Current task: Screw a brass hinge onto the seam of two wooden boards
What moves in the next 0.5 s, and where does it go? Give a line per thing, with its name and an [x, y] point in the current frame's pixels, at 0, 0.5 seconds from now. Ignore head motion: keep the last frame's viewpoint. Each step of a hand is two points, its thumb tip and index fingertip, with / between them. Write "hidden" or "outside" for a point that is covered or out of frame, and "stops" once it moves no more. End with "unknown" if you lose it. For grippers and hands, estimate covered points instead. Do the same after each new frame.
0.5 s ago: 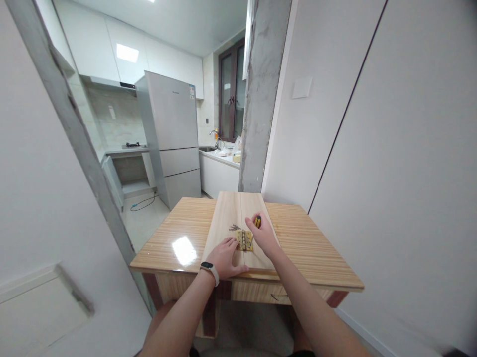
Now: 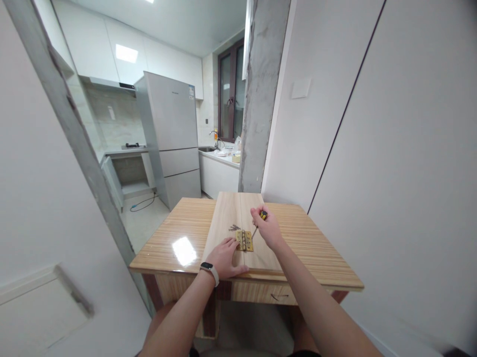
left hand: [248, 270]/[243, 243] [244, 253]/[243, 236]

